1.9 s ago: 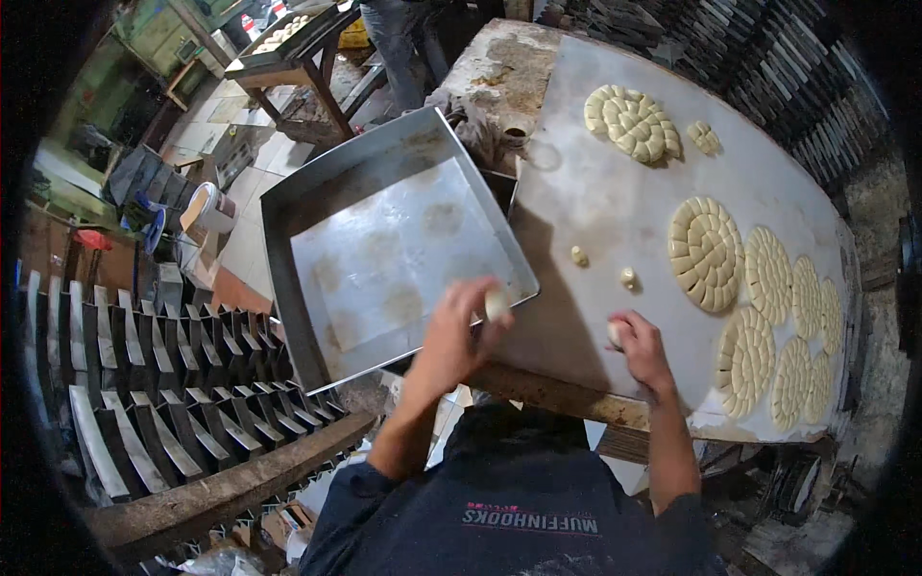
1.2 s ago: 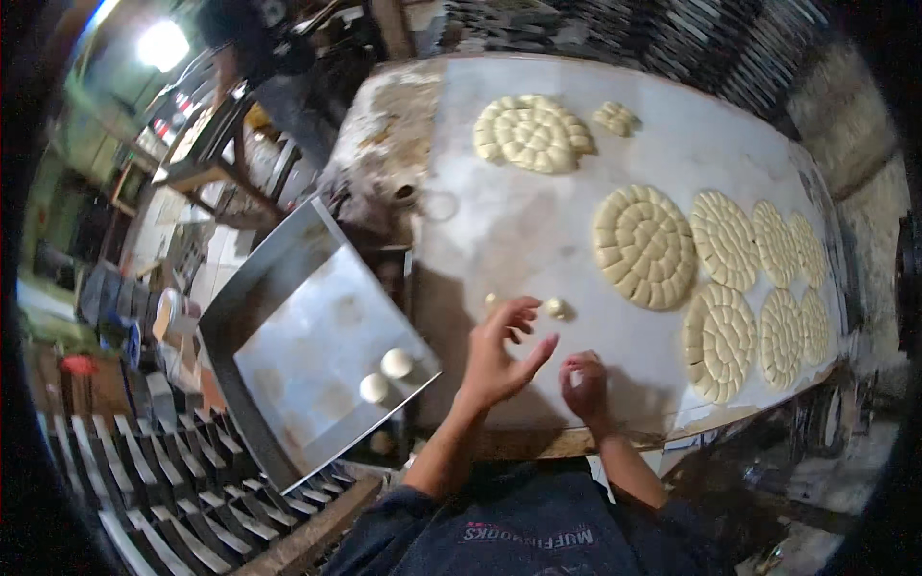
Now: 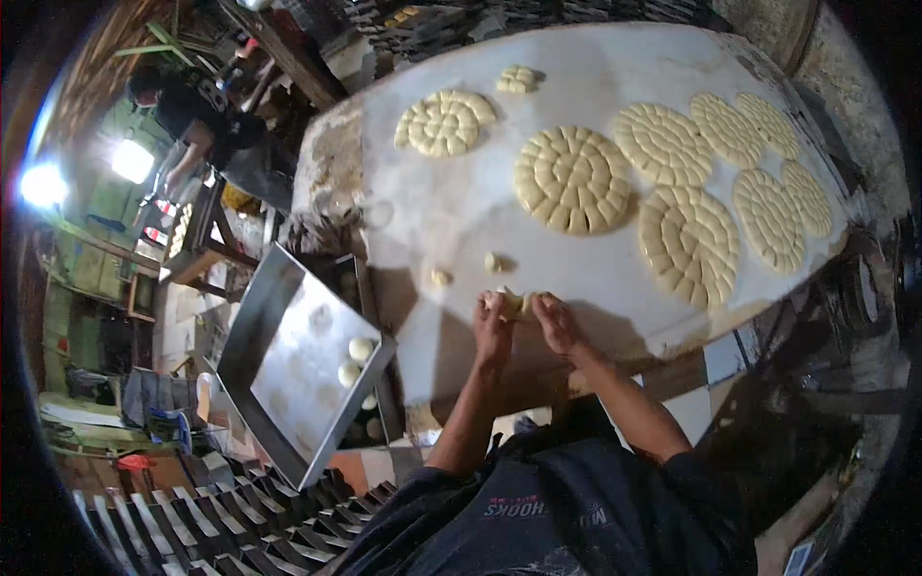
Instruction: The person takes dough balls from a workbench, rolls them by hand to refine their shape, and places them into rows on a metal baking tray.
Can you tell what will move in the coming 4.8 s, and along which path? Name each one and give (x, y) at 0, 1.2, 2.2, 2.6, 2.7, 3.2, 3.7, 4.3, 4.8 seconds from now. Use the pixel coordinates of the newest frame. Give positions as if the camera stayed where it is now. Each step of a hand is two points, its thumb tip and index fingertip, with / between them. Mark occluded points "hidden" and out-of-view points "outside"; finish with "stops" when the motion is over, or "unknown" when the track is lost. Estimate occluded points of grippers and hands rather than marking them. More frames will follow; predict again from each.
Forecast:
dough ball: (506, 304) hidden (369, 405) (325, 423) stops
dough ball: (529, 304) hidden (521, 319) (326, 407) stops
dough ball: hidden hidden hidden hidden hidden hidden hidden (524, 348) (545, 327)
left hand: (493, 296)/(495, 296) (473, 314)/(469, 312) (385, 412)/(367, 390) (344, 430)/(317, 399) (329, 424)/(295, 401) (432, 172)/(421, 180) (422, 181)/(399, 195) (502, 340)/(489, 335) (472, 325)/(451, 317)
right hand: (530, 305)/(534, 305) (569, 305)/(569, 295) (516, 315)/(514, 317) (340, 414)/(328, 400) (364, 389)/(359, 375) (604, 321)/(610, 322) (604, 318)/(609, 320) (529, 336)/(535, 331) (594, 313)/(603, 300)

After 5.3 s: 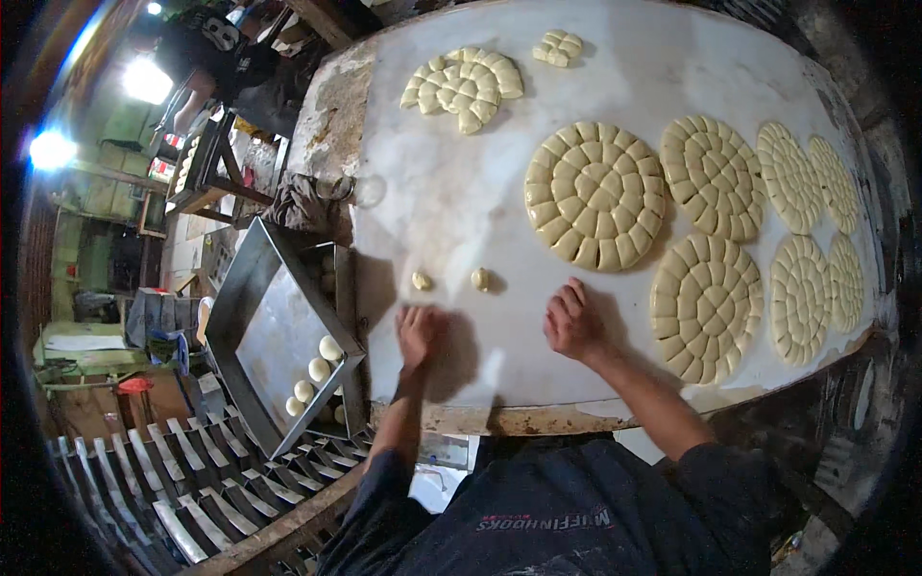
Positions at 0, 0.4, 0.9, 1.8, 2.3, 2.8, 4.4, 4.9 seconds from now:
dough ball: hidden hidden (423, 416) (277, 437) stops
dough ball: (551, 332) (572, 317) (574, 336) (285, 420) stops
left hand: (446, 322)/(443, 316) (440, 345)/(438, 334) (422, 431)/(420, 404) (438, 362)/(423, 338) (484, 108)/(465, 123) (457, 282)/(450, 275) (460, 359)/(459, 350) (469, 366)/(469, 350)
right hand: (552, 328)/(556, 319) (560, 312)/(561, 306) (556, 335)/(559, 331) (511, 350)/(519, 347) (582, 369)/(588, 371) (585, 349)/(591, 345) (541, 365)/(541, 356) (534, 345)/(535, 340)

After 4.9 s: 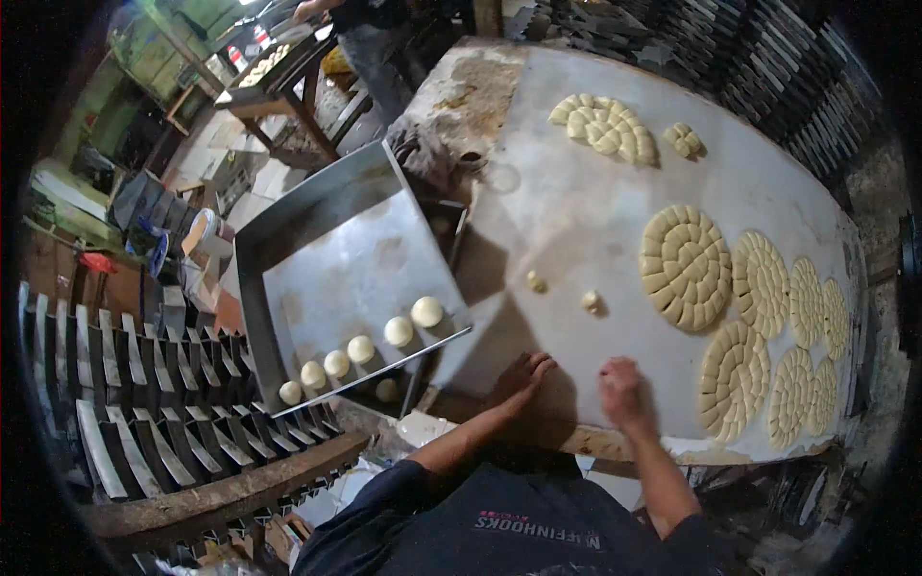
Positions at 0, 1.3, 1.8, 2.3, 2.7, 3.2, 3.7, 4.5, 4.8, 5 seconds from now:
dough ball: hidden hidden hidden (567, 326) (501, 339) hidden hidden (529, 399) (327, 325) (336, 328)
dough ball: hidden hidden hidden (581, 348) (605, 362) hidden hidden hidden (426, 343) (343, 320)
left hand: (540, 377)/(549, 361) (575, 162)/(560, 160) (560, 141)/(529, 138) (567, 324)/(573, 320) (510, 354)/(504, 343) (574, 336)/(562, 325) (554, 328)/(555, 314) (525, 410)/(531, 386) (343, 343)/(339, 317) (344, 339)/(337, 309)
right hand: (605, 373)/(607, 369) (644, 396)/(649, 397) (636, 376)/(642, 379) (612, 369)/(613, 366) (596, 358)/(609, 354) (611, 369)/(618, 363) (600, 364)/(604, 359) (626, 371)/(623, 367) (420, 351)/(416, 325) (349, 332)/(341, 313)

